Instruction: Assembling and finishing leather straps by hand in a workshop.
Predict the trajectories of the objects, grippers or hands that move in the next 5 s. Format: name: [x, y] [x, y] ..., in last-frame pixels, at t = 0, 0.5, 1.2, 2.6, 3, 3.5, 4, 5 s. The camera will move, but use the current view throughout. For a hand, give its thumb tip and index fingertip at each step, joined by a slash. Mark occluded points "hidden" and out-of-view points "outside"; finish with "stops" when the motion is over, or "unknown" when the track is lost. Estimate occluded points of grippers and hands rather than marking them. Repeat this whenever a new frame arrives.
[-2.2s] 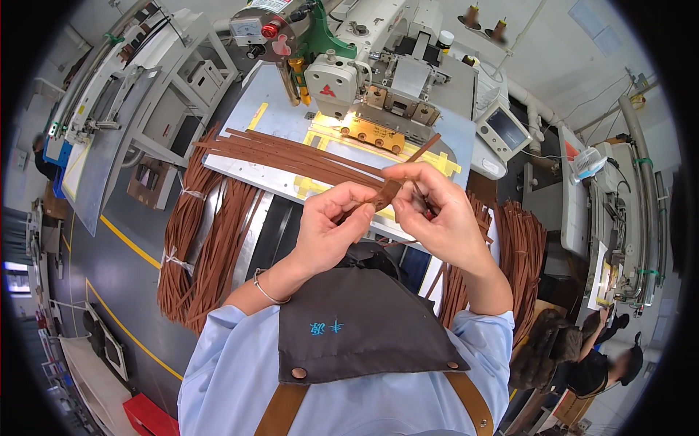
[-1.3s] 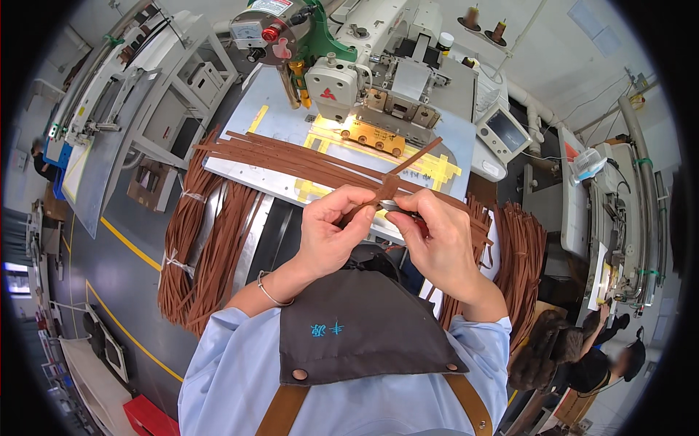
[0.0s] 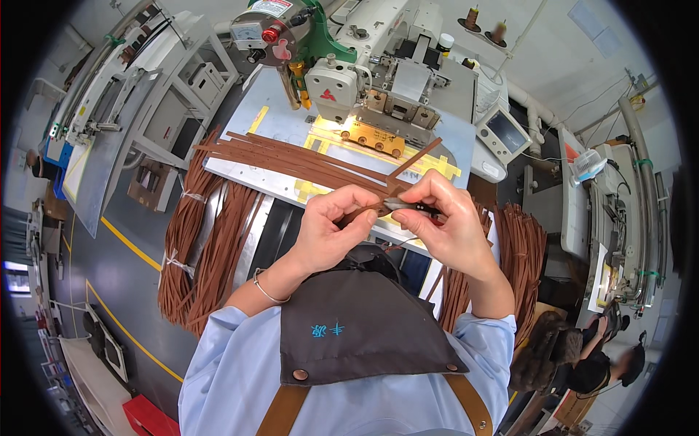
brown leather strap: [381, 208] [378, 213] [379, 212] [371, 209] [375, 210] [383, 206] [381, 202] [343, 187]
thread snips with red handle: [411, 206] [408, 211] [412, 207] [402, 209] [403, 208] [416, 196] [416, 197] [403, 194]
left hand: [373, 217]/[378, 209] [374, 224]/[377, 216] [368, 223]/[373, 216] [370, 218]/[371, 212] [373, 220]/[374, 213] [375, 215]/[378, 209] [374, 210]/[378, 205] [341, 198]/[349, 190]
right hand: [395, 219]/[410, 205] [397, 223]/[413, 206] [391, 223]/[402, 210] [391, 222]/[405, 203] [394, 220]/[410, 204] [395, 205]/[403, 184] [387, 215]/[398, 198] [378, 206]/[393, 172]

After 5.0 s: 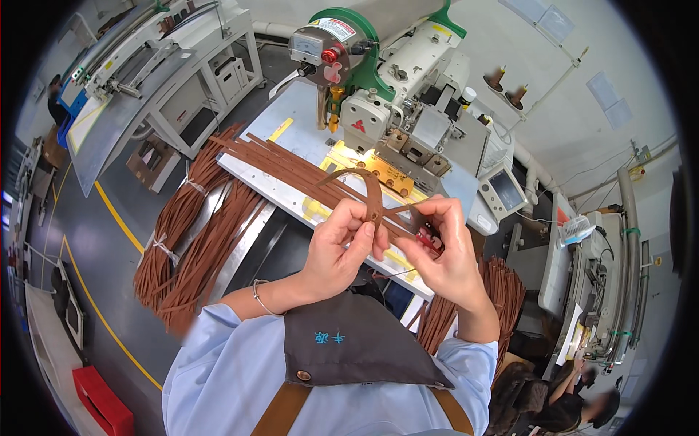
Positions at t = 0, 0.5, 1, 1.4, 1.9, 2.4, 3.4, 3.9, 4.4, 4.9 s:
thread snips with red handle: [424, 232] [393, 228] [385, 230] [386, 233] [392, 236] [392, 234] [387, 233] [386, 232] [389, 235] [403, 232]
left hand: [371, 226]/[379, 220] [365, 232]/[370, 225] [365, 233]/[365, 229] [362, 229]/[363, 226] [364, 232]/[368, 228] [366, 231]/[369, 226] [364, 231]/[367, 225] [363, 230]/[366, 226] [361, 231]/[366, 228] [366, 234]/[371, 231]
right hand: [400, 239]/[419, 212] [396, 245]/[401, 226] [390, 243]/[397, 223] [376, 239]/[385, 227] [379, 239]/[388, 231] [386, 239]/[395, 228] [384, 240]/[394, 228] [384, 239]/[394, 227] [376, 239]/[385, 229] [391, 237]/[397, 227]

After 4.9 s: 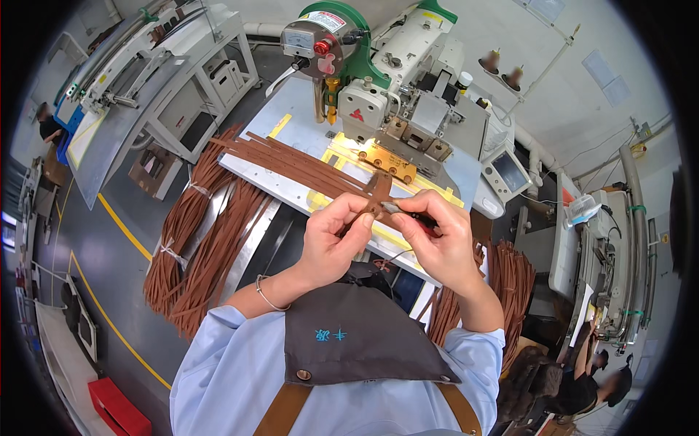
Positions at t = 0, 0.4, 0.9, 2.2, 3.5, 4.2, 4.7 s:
left hand: [369, 218]/[375, 215] [372, 220]/[376, 217] [373, 219]/[373, 218] [373, 220]/[380, 218] [382, 235]/[386, 234] [377, 225]/[383, 223] unknown

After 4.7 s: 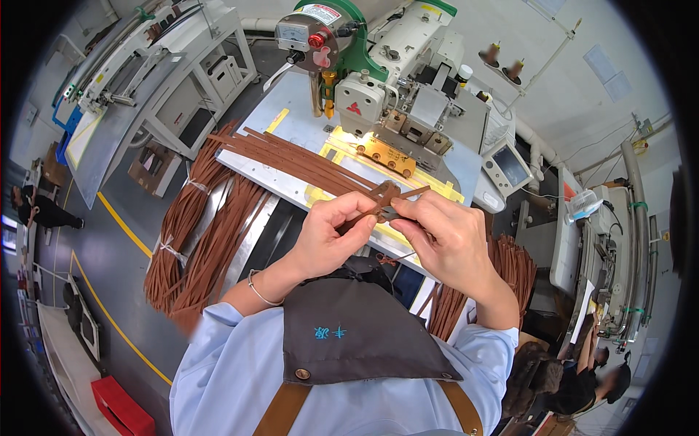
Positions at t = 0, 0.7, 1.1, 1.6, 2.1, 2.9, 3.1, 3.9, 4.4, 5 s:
brown leather strap: [376, 209] [373, 209] [374, 204] [371, 220] [368, 223] [364, 219] [367, 218] [370, 210] [369, 215] [366, 219]
thread snips with red handle: [398, 215] [393, 215] [372, 229] [404, 216] [405, 218] [379, 222] [382, 221] [395, 219] [396, 219] [379, 222]
right hand: [397, 224]/[404, 209] [394, 222]/[397, 207] [394, 229]/[393, 220] [390, 229]/[396, 202] [377, 235]/[378, 212] [386, 234]/[399, 223] [387, 234]/[401, 221] [383, 228]/[395, 214] [384, 225]/[397, 219] [388, 230]/[395, 222]

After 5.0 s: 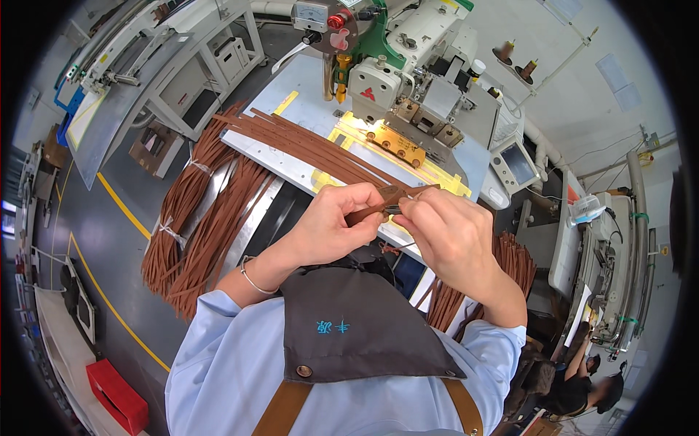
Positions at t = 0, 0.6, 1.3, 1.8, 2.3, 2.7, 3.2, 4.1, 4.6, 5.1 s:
brown leather strap: [381, 207] [385, 205] [385, 209] [392, 198] [398, 203] [402, 206] [400, 210] [402, 204] [392, 202] [396, 201]
thread snips with red handle: [396, 210] [430, 205] [430, 203] [431, 209] [440, 210] [443, 215] [439, 218] [428, 238] [479, 201] [425, 227]
left hand: [379, 220]/[379, 220] [374, 216]/[377, 217] [377, 213]/[384, 218] [384, 210]/[390, 205] [390, 216]/[403, 201] [388, 220]/[402, 200] [391, 221]/[402, 206] [392, 217]/[399, 202] [384, 211]/[391, 200] [388, 211]/[393, 198]
right hand: [405, 219]/[413, 211] [409, 211]/[419, 190] [399, 211]/[404, 196] [405, 193]/[413, 188] [409, 210]/[411, 190] [411, 213]/[407, 194] [410, 215]/[408, 195] [412, 224]/[418, 201] [452, 186]/[464, 182] [407, 213]/[415, 196]

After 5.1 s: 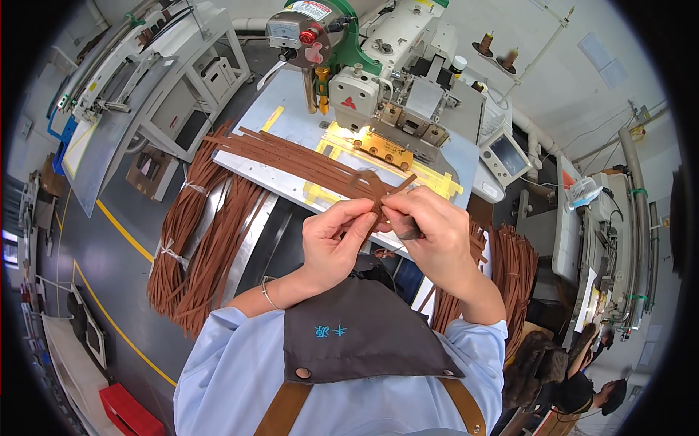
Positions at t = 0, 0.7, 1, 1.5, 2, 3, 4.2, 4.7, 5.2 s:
brown leather strap: [378, 206] [377, 197] [381, 202] [385, 193] [385, 195] [389, 199] stops
thread snips with red handle: [407, 229] [415, 215] [410, 220] [451, 201] [417, 229] [424, 204] [424, 200] [425, 201] [430, 213]
left hand: [371, 216]/[375, 204] [367, 211]/[375, 195] [377, 213]/[385, 194] [377, 207]/[382, 186] [378, 208]/[385, 191] [381, 210]/[382, 210] [374, 207]/[385, 207] [378, 208]/[387, 204] [381, 214]/[387, 201]
right hand: [389, 217]/[394, 200] [391, 205]/[390, 185] [390, 210]/[387, 190] [421, 189]/[422, 199] [396, 207]/[399, 198] [395, 191]/[397, 197] [396, 189]/[404, 198] [397, 189]/[405, 199] [412, 219]/[427, 185]

